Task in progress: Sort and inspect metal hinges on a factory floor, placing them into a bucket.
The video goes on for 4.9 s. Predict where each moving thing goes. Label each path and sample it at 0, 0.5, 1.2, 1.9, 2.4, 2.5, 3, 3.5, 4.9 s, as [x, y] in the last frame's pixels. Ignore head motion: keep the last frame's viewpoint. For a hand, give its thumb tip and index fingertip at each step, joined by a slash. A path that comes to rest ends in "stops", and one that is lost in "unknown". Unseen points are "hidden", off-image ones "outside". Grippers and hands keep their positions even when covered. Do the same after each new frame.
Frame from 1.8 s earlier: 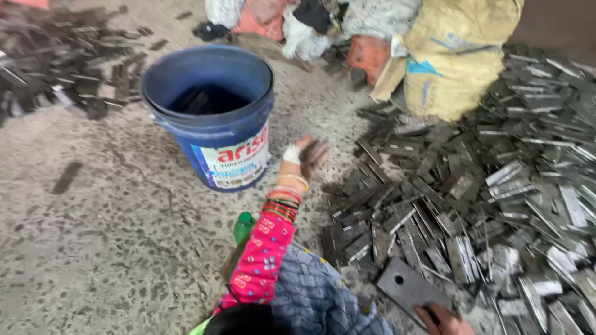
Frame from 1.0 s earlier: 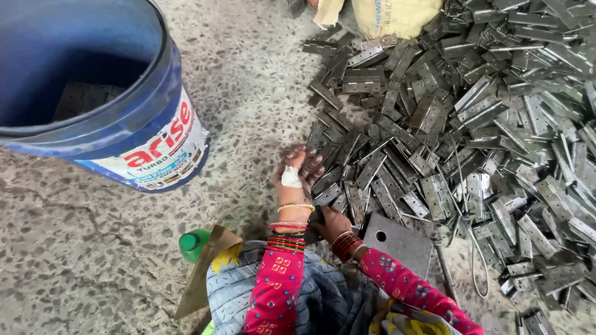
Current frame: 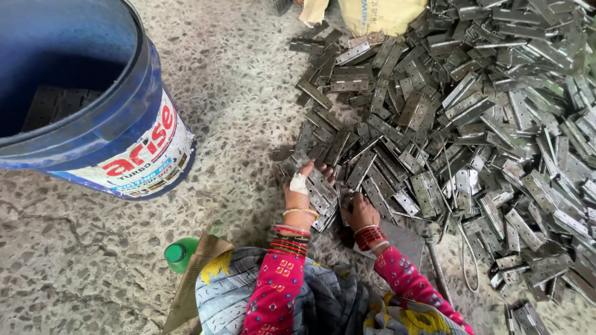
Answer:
steel butt hinge: [346, 207] [345, 213] [336, 176] hidden hidden hidden hidden hidden hidden
steel butt hinge: hidden hidden hidden hidden hidden hidden hidden [364, 224] [349, 226]
left hand: [309, 165]/[313, 164] [312, 165]/[314, 165] [312, 161]/[318, 167] [310, 166]/[312, 165] [308, 160]/[317, 160] [313, 170]/[322, 169] [298, 167]/[298, 166] [299, 169]/[300, 165] [322, 175]/[320, 171]
right hand: [341, 208]/[355, 199] [337, 215]/[354, 202] [353, 166]/[353, 167] [344, 219]/[338, 210] [346, 157]/[350, 156] [343, 166]/[349, 160] [309, 207]/[300, 191] [380, 232]/[378, 215] [347, 213]/[361, 201]

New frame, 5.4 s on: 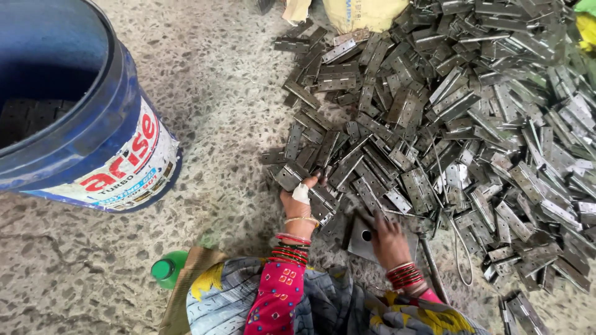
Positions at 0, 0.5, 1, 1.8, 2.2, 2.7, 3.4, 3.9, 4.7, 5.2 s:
stack of steel hinges: [308, 193] [313, 195] [324, 199] [315, 193] [316, 192] [322, 199] [322, 200] [350, 209] [410, 242] [409, 241]
steel butt hinge: [367, 218] [374, 204] hidden hidden hidden hidden hidden hidden hidden hidden
left hand: [315, 178]/[313, 173] [313, 170]/[316, 173] [326, 181]/[327, 176] [312, 177]/[311, 174] [306, 177]/[320, 174] [321, 181]/[319, 175] [318, 181]/[313, 182] [343, 193]/[341, 189] [422, 255]/[415, 225] [419, 252]/[411, 226]
right hand: [376, 226]/[378, 211] [382, 203]/[385, 198] [335, 226]/[324, 207] [356, 207]/[354, 203] [324, 218]/[331, 193] [367, 212]/[378, 200] [380, 203]/[386, 197] [352, 230]/[360, 208] [416, 262]/[421, 253] [429, 276]/[438, 275]

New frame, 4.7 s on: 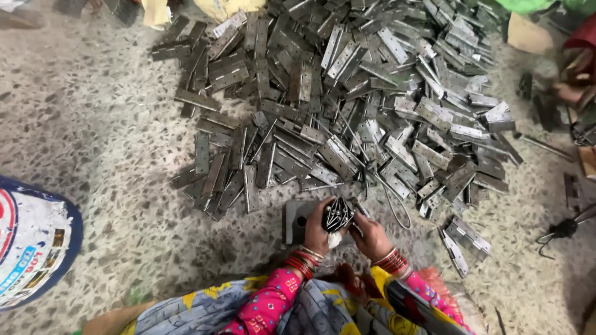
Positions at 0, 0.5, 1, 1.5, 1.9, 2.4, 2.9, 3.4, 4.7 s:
stack of steel hinges: [337, 215] [334, 215] [332, 215] [333, 214] [332, 213] [331, 214] [332, 212] [331, 211] [312, 211]
metal-handled hammer: [363, 212] [371, 222] [412, 214] [411, 225] [374, 215] [360, 221] [370, 210] [365, 209] [365, 222]
left hand: [348, 225]/[334, 199] [345, 222]/[332, 200] [330, 214]/[332, 201] [343, 219]/[331, 199] [344, 221]/[331, 200] [327, 210]/[330, 200] [344, 220]/[330, 199] [342, 219]/[332, 198] [311, 200]/[306, 195]
right hand: [351, 229]/[352, 220] [370, 235]/[378, 231] [399, 227]/[397, 214] [407, 245]/[405, 222] [382, 241]/[384, 220] [369, 242]/[370, 220] [376, 234]/[381, 213] [374, 232]/[376, 211] [361, 238]/[369, 220]

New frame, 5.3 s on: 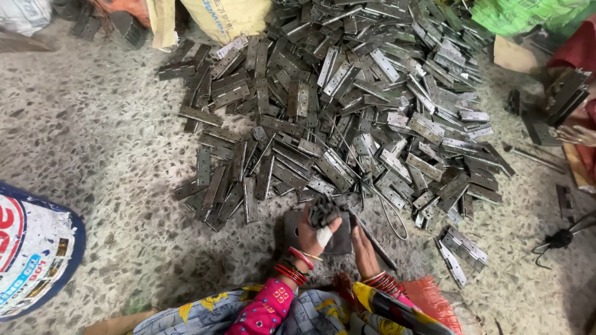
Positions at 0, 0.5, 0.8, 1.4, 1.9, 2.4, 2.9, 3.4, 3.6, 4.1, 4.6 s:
stack of steel hinges: [323, 213] [334, 221] [318, 220] [314, 220] outside hidden hidden hidden hidden hidden hidden
stack of steel hinges: hidden hidden hidden hidden hidden hidden hidden [268, 185] [268, 185] [240, 203] [234, 213]
steel butt hinge: hidden hidden hidden hidden hidden hidden hidden hidden hidden [259, 152] [265, 163]
left hand: [339, 221]/[325, 203] [344, 229]/[332, 208] [321, 215]/[317, 210] [307, 208]/[310, 204] outside [125, 213]/[140, 201] [206, 196]/[208, 192] [214, 195]/[215, 191] [217, 197]/[215, 192] [230, 198]/[233, 195] [227, 200]/[228, 192]
right hand: [355, 231]/[355, 220] [346, 236]/[348, 222] [352, 221]/[338, 217] [375, 226]/[350, 217] [361, 216]/[345, 218] [306, 235]/[308, 220] [259, 189]/[275, 168] [275, 186]/[283, 165] [279, 185]/[279, 171] [258, 155]/[265, 164] [271, 168]/[276, 164]

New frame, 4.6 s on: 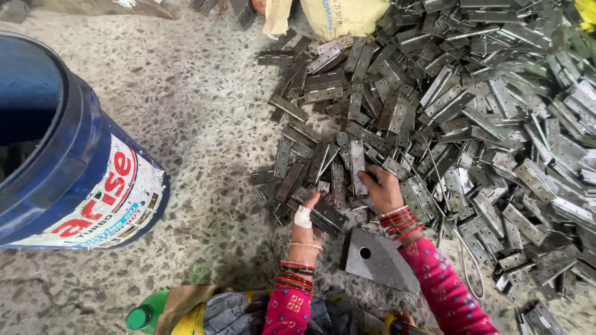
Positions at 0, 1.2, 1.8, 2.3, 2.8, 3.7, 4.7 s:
stack of steel hinges: [319, 211] [322, 217] [321, 218] [324, 219] [327, 221] [317, 219] [305, 214]
left hand: [316, 197]/[316, 189] [314, 197]/[321, 195] [315, 201]/[320, 198] [319, 200]/[320, 198] [322, 203]/[319, 203] [301, 194]/[305, 190] [298, 200]/[294, 196]
right hand: [362, 175]/[366, 172] [365, 203]/[376, 191] [366, 215]/[377, 205] [373, 205]/[372, 201] [348, 199]/[359, 197] [355, 184]/[359, 184] [335, 202]/[336, 197]

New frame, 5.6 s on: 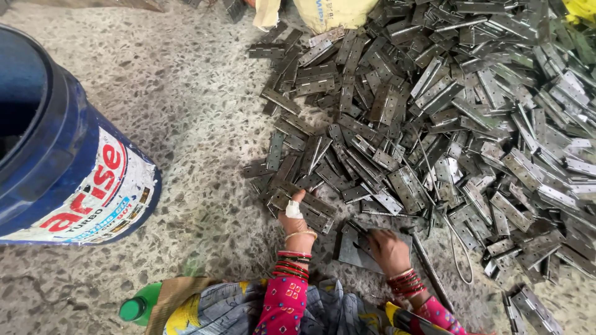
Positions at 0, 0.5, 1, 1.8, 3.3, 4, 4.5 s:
stack of steel hinges: [304, 207] [319, 209] [317, 213] [318, 214] [323, 210] [328, 219] [349, 226]
steel butt hinge: hidden hidden [379, 203] [377, 240] hidden hidden hidden
steel butt hinge: hidden hidden hidden hidden [380, 197] [386, 220] hidden
left hand: [300, 191]/[295, 188] [309, 191]/[326, 193] [315, 202]/[312, 199] [316, 201]/[311, 194] [321, 200]/[323, 195] [318, 199]/[324, 199] [352, 214]/[351, 209]
right hand: [367, 240]/[370, 230] [324, 234]/[327, 216] [381, 207]/[392, 197] [372, 258]/[374, 240] [372, 202]/[380, 200] [391, 223]/[395, 219] [391, 235]/[394, 226]

